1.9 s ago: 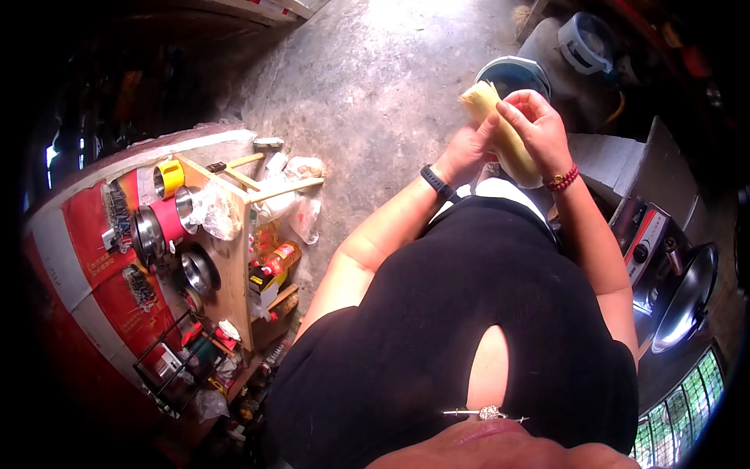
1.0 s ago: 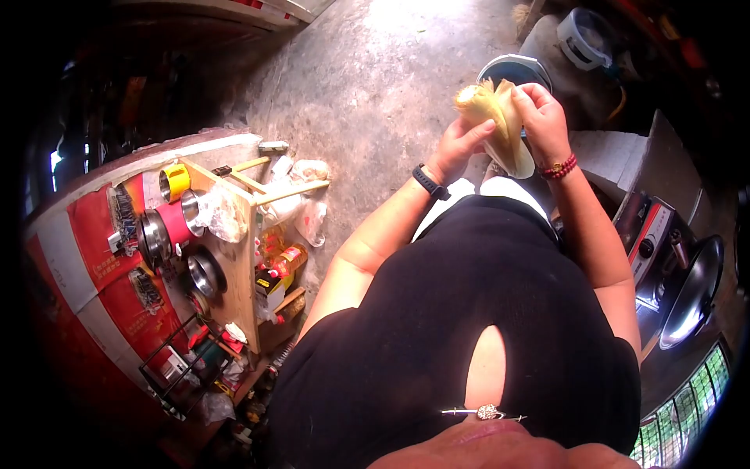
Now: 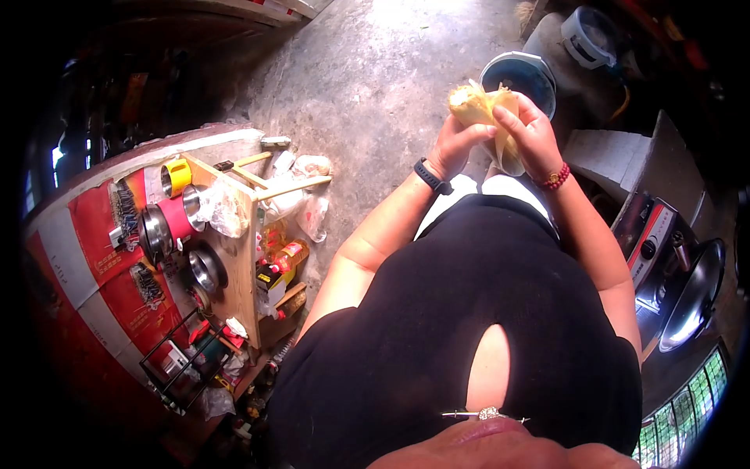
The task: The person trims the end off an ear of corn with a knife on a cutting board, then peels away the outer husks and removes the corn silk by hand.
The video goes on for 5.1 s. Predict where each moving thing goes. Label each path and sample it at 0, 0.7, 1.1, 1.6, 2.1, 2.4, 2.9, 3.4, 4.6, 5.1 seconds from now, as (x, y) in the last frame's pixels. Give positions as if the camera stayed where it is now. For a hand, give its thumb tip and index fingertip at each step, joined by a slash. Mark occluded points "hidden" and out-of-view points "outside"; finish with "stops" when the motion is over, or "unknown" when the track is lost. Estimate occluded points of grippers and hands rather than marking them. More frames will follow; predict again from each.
ear of corn: (483, 121) (475, 115) (479, 111) (491, 121) (471, 114) (474, 109) (481, 111) (500, 116) (499, 112) (522, 104)
pale green corn husks: (506, 120) (533, 122) (538, 111) (554, 119) (568, 120) (558, 105) (566, 96) (528, 73) (519, 61) (553, 72)
left hand: (489, 129)/(494, 105) (484, 124)/(492, 95) (489, 118)/(489, 91) (502, 134)/(508, 110) (445, 103)/(460, 83) (447, 97)/(461, 81) (446, 96)/(467, 85) (486, 98)/(494, 91) (503, 108)/(499, 89) (516, 112)/(493, 81)
right hand: (499, 108)/(492, 101) (554, 103)/(541, 95) (522, 120)/(521, 107) (550, 106)/(529, 104) (582, 103)/(568, 100) (551, 97)/(533, 92) (556, 94)/(554, 87) (518, 116)/(517, 102) (511, 93)/(506, 92) (527, 95)/(522, 92)

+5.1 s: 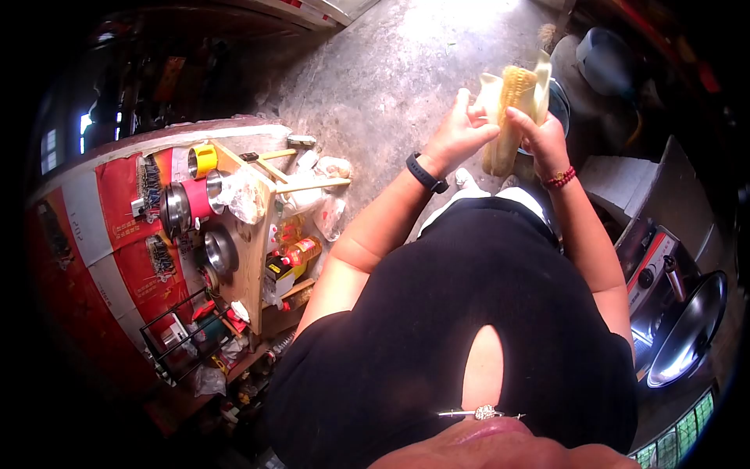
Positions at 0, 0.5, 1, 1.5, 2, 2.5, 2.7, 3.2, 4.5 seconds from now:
ear of corn: (509, 120) (526, 121) (528, 125) (526, 124) (521, 132) (519, 139) (522, 133) (519, 130) (516, 128)
pale green corn husks: (540, 89) (566, 108) (569, 111) (571, 113) (566, 118) (560, 112) (557, 109) (553, 102) (548, 94)
left hand: (500, 126)/(486, 98) (499, 147)/(493, 147) (495, 144)/(486, 147) (487, 152)/(483, 149) (484, 158)/(481, 155) (490, 169)/(493, 164) (489, 166)/(492, 159) (495, 160)/(501, 165) (504, 139)/(511, 136)
right hand: (512, 111)/(512, 108) (529, 109)/(530, 108) (533, 110)/(534, 108) (527, 112)/(536, 105) (526, 122)/(531, 120) (528, 121)/(519, 119) (527, 117)/(523, 116) (519, 114)/(522, 110) (521, 120)/(518, 112)

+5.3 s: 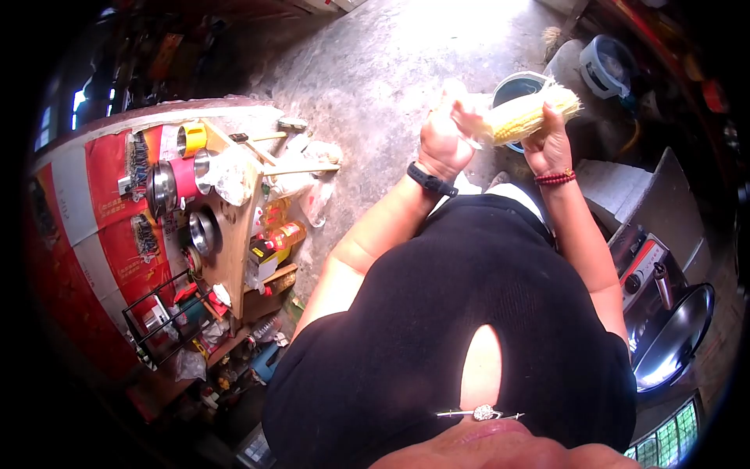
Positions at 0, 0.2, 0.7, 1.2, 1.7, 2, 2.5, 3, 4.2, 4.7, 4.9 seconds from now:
ear of corn: (530, 115) (538, 115) (540, 105) (525, 110) (527, 118) (521, 122) (523, 117) (544, 115) (530, 127) (535, 179) (544, 214)
pale green corn husks: hidden hidden hidden (555, 99) (556, 106) (549, 112) (554, 94) (483, 101) (502, 88) (541, 125) (580, 206)
left hand: (453, 90)/(468, 106) (451, 96)/(444, 117) (511, 114)/(517, 108) (512, 125)/(514, 117) (501, 126)/(504, 120) (493, 107)/(503, 111) (500, 103)/(512, 113) (480, 88)/(509, 95) (518, 92)/(540, 102) (542, 145)/(548, 152) (551, 182)/(554, 185)
right hand: (546, 103)/(537, 97) (568, 101)/(558, 94) (556, 98)/(544, 86) (525, 107)/(522, 105) (527, 117)/(522, 110) (522, 128)/(517, 117) (515, 122)/(518, 103) (550, 108)/(538, 104) (539, 120)/(526, 109) (551, 184)/(539, 166) (557, 227)/(557, 206)

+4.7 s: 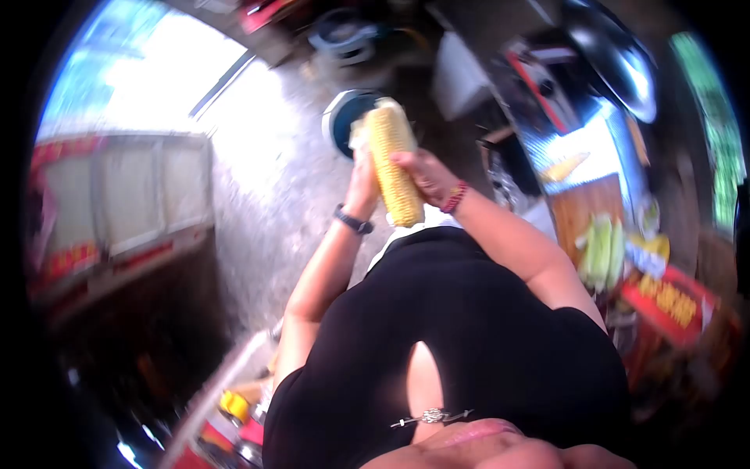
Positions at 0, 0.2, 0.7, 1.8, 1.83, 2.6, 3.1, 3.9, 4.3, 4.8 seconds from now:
ear of corn: (394, 164) (427, 168) (524, 159) (477, 163) (474, 161) (411, 171) (384, 129) (326, 96) (335, 99) (315, 106)
pale green corn husks: (361, 131) (440, 125) (517, 120) (616, 226) (616, 228) (603, 245) (603, 245) hidden hidden hidden
tuft of corn silk: hidden hidden hidden hidden hidden hidden hidden hidden (340, 69) (336, 91)
left hand: (367, 143)/(381, 138) (402, 149)/(411, 145) (523, 169)/(529, 165) (474, 139)/(485, 156) (470, 138)/(481, 155) (395, 154)/(415, 155) (355, 112)/(392, 117) (306, 93)/(328, 82) (303, 95)/(328, 82) (294, 96)/(318, 89)
right hand: (394, 154)/(381, 156) (435, 164)/(422, 153) (530, 183)/(543, 169) (627, 236)/(626, 235) (629, 236)/(628, 235) (565, 202)/(572, 189) (403, 72)/(386, 81) (314, 88)/(315, 67) (332, 73)/(332, 86) (343, 88)/(342, 77)

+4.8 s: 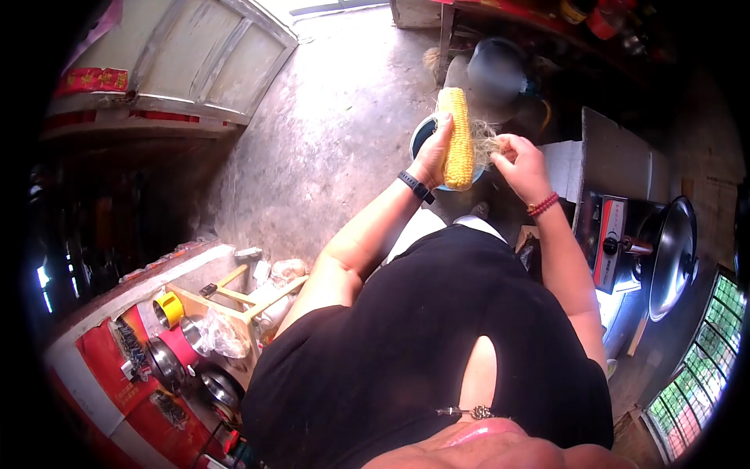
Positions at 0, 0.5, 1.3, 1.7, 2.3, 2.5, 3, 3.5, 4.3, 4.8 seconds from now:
ear of corn: (456, 138) (467, 137) (429, 129) (427, 131) (464, 140) (470, 141) (476, 141) (474, 137) (498, 131) (540, 135)
tuft of corn silk: (485, 144) (490, 153) (501, 172) (463, 146) hidden hidden hidden hidden hidden hidden
tuft of corn silk: hidden hidden hidden hidden hidden hidden hidden (438, 112) (457, 126) (465, 166)
left hand: (446, 115)/(468, 123) (468, 118)/(476, 120) (410, 106)/(438, 115) (404, 111)/(433, 117) (452, 128)/(460, 129) (455, 113)/(459, 113) (449, 101)/(473, 104) (449, 99)/(460, 98) (459, 118)/(450, 129) (449, 128)/(445, 136)
right hand: (494, 150)/(499, 137) (457, 158)/(459, 148) (518, 162)/(510, 175) (479, 156)/(479, 136) (462, 150)/(463, 134) (464, 157)/(472, 132) (483, 144)/(479, 129) (484, 139)/(479, 129) (507, 133)/(495, 126) (554, 137)/(531, 127)

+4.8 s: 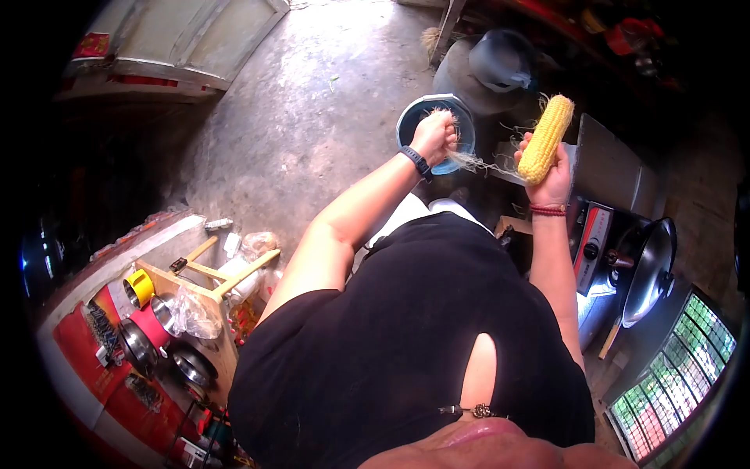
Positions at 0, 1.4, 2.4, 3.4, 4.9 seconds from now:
ear of corn: (546, 140) (523, 139) (505, 132) (464, 101) (423, 88)
tuft of corn silk: (462, 157) (487, 172) hidden hidden hidden
left hand: (449, 115)/(444, 123) (486, 145)/(473, 153) (508, 168)/(493, 125) (443, 84)/(472, 101) (418, 86)/(431, 84)
right hand: (560, 144)/(537, 130) (535, 136)/(513, 133) (546, 93)/(509, 96) (506, 136)/(491, 128) (502, 138)/(501, 135)

